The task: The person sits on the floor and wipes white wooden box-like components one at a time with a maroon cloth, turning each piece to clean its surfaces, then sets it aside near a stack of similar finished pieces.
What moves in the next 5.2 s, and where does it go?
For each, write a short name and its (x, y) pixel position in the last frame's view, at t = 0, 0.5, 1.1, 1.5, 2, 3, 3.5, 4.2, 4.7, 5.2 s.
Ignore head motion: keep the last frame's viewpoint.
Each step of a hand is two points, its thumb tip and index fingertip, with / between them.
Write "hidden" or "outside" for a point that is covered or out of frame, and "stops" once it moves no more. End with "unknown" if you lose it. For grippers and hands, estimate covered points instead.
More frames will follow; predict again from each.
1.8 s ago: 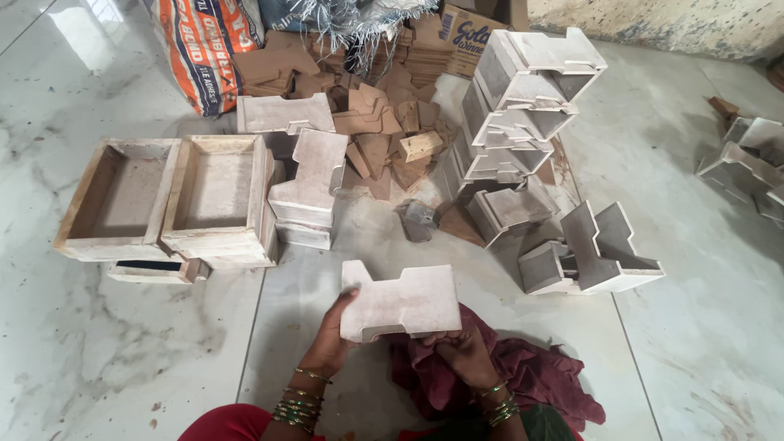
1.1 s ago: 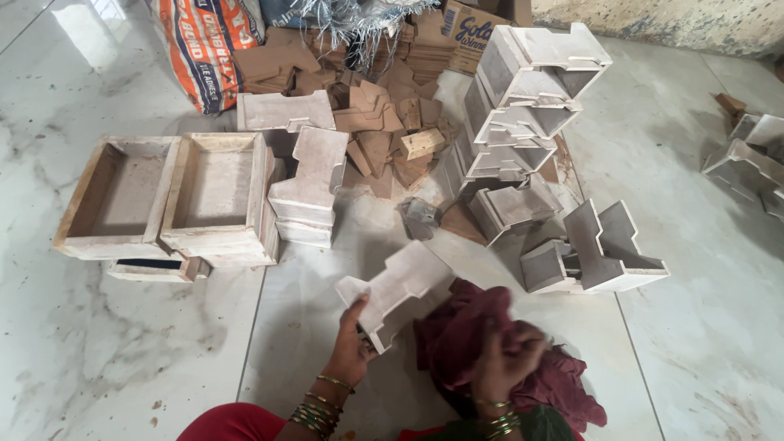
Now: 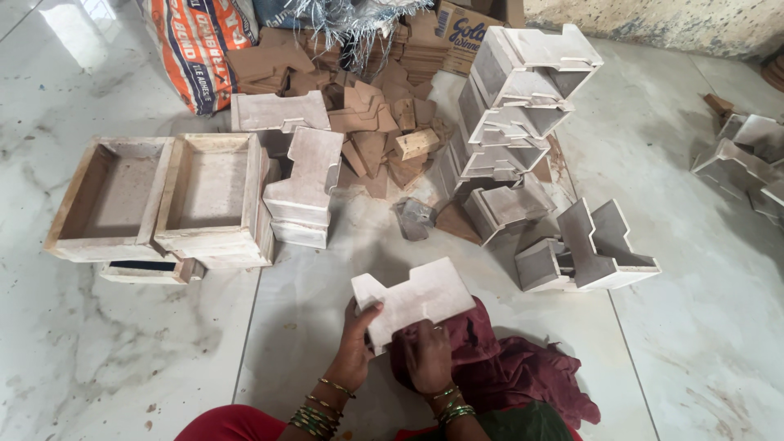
white notched wooden box piece: (410, 301) (441, 332) (441, 335) (442, 341) (411, 304) (402, 316) (381, 344) (370, 353) (379, 352) (370, 349)
maroon cloth: (496, 359) (520, 371) (518, 373) (520, 371) (500, 362) (509, 371) (492, 356) stops
left hand: (377, 306)/(369, 290) (411, 352)/(381, 294) (408, 365)/(386, 298) (414, 372)/(388, 301) (384, 330)/(362, 298) (368, 338)/(351, 273) (364, 365)/(372, 285) (351, 384)/(378, 305) (360, 374)/(382, 297) (355, 369)/(373, 291)
right hand: (403, 338)/(411, 333) (408, 341)/(411, 318) (408, 339)/(412, 315) (397, 339)/(395, 304) (400, 359)/(397, 345) (463, 308)/(484, 287) (433, 345)/(425, 326) (409, 357)/(405, 334) (405, 359)/(400, 349) (412, 354)/(407, 334)

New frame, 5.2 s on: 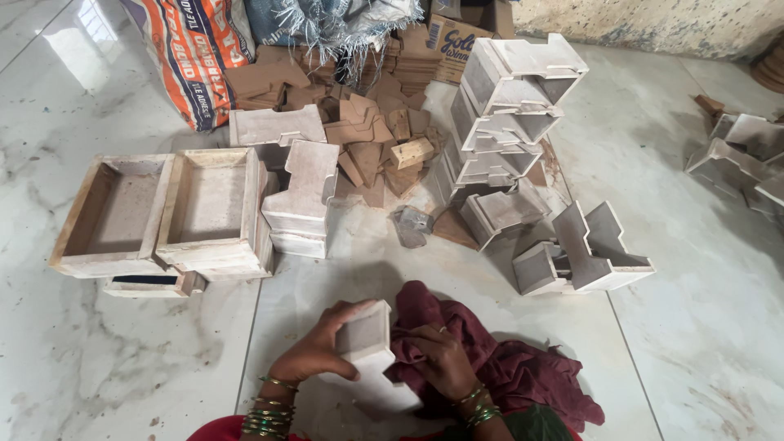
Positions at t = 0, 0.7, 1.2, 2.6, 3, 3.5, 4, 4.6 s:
white notched wooden box piece: (371, 358) (388, 362) (388, 364) (363, 343) (377, 354) (366, 349) (388, 367) (380, 364)
left hand: (357, 379)/(373, 300) (376, 383)/(395, 308) (373, 390)/(396, 310) (337, 363)/(353, 282) (362, 377)/(376, 297) (344, 371)/(361, 290) (372, 390)/(394, 309) (368, 390)/(391, 311)
right hand: (414, 362)/(408, 341) (403, 367)/(398, 346) (421, 348)/(414, 328) (441, 364)/(417, 357) (410, 369)/(395, 347) (417, 374)/(397, 366) (410, 356)/(407, 335) (390, 379)/(377, 362)

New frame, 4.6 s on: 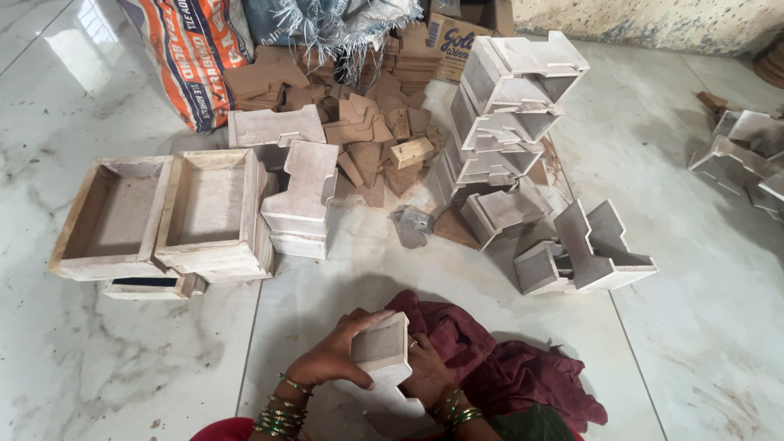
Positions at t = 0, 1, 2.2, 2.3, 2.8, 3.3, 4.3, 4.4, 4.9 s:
white notched wooden box piece: (382, 364) (380, 362) (362, 338) (362, 328) (370, 329) (382, 322) (384, 304) (393, 312) (391, 317)
left hand: (370, 390)/(392, 311) (364, 385)/(383, 307) (331, 364)/(343, 279) (334, 359)/(339, 273) (337, 356)/(342, 275) (339, 350)/(340, 268) (368, 328)/(337, 289) (378, 333)/(347, 296) (380, 341)/(347, 292)
right hand: (392, 379)/(379, 362) (413, 375)/(395, 350) (433, 352)/(421, 339) (445, 349)/(427, 329) (437, 349)/(425, 330) (440, 336)/(440, 309) (444, 330)/(458, 308) (422, 348)/(432, 324) (458, 313)/(473, 296)

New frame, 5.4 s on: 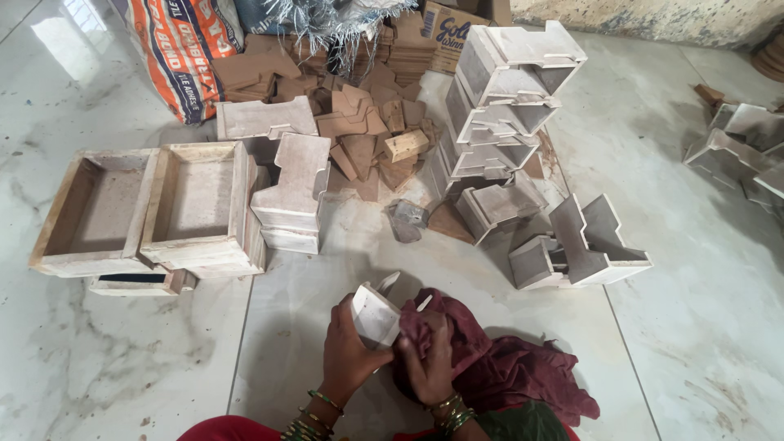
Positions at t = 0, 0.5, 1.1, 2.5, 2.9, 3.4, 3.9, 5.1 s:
white notched wooden box piece: (385, 314) (380, 320) (376, 316) (376, 312) (376, 312) (379, 309) (366, 306) (383, 324)
left hand: (392, 349)/(355, 293) (373, 323)/(362, 298) (361, 307)/(358, 302) (374, 318)/(362, 308) (373, 317)/(359, 309) (375, 317)/(356, 308) (349, 303)/(346, 298) (363, 314)/(364, 309)
right hand: (406, 342)/(418, 317) (405, 347)/(408, 311) (392, 354)/(398, 333) (383, 352)/(397, 341) (382, 353)/(396, 340) (386, 346)/(400, 338) (375, 362)/(387, 345) (415, 339)/(419, 321)

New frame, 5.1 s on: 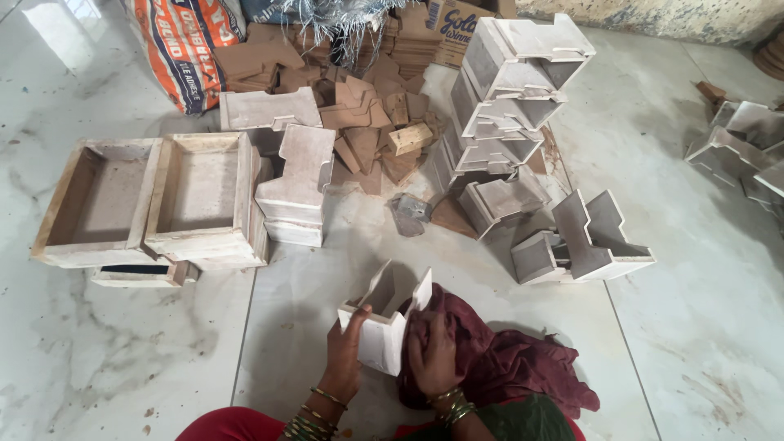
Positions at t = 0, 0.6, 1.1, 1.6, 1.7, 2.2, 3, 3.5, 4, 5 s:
white notched wooden box piece: (385, 317) (384, 319) (387, 327) (384, 327) (378, 327) (376, 316) (375, 312) (373, 303) (379, 303) (373, 297)
left hand: (365, 307)/(365, 302) (360, 313)/(365, 310) (364, 313)/(369, 312) (359, 312)/(364, 308) (359, 315)/(361, 308) (337, 304)/(348, 303) (335, 297)/(348, 302) (315, 298)/(348, 301) (322, 299)/(359, 301) (318, 300)/(349, 297)
right hand: (416, 332)/(421, 315) (412, 331)/(417, 311) (424, 330)/(433, 315) (427, 324)/(435, 309) (416, 328)/(425, 304) (455, 305)/(459, 293) (413, 329)/(411, 314) (434, 309)/(443, 297) (412, 325)/(417, 317) (411, 348)/(409, 328)

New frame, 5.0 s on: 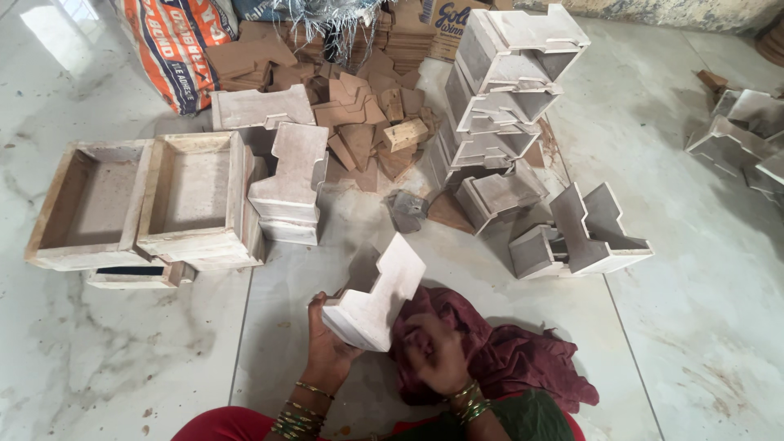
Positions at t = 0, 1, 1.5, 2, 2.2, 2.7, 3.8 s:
white notched wooden box piece: (372, 294) (369, 301) (378, 307) (384, 311) (387, 312) (381, 313) (381, 315)
left hand: (317, 298)/(348, 295) (335, 297)/(354, 298) (338, 299)/(357, 301) (347, 297)/(363, 302) (355, 298)/(369, 303) (355, 297)/(364, 299) (365, 307)/(363, 292)
right hand: (410, 345)/(408, 324) (382, 363)/(380, 322) (406, 342)/(390, 312) (415, 336)/(400, 304) (438, 313)/(430, 278) (429, 324)/(415, 296) (464, 309)/(457, 276)

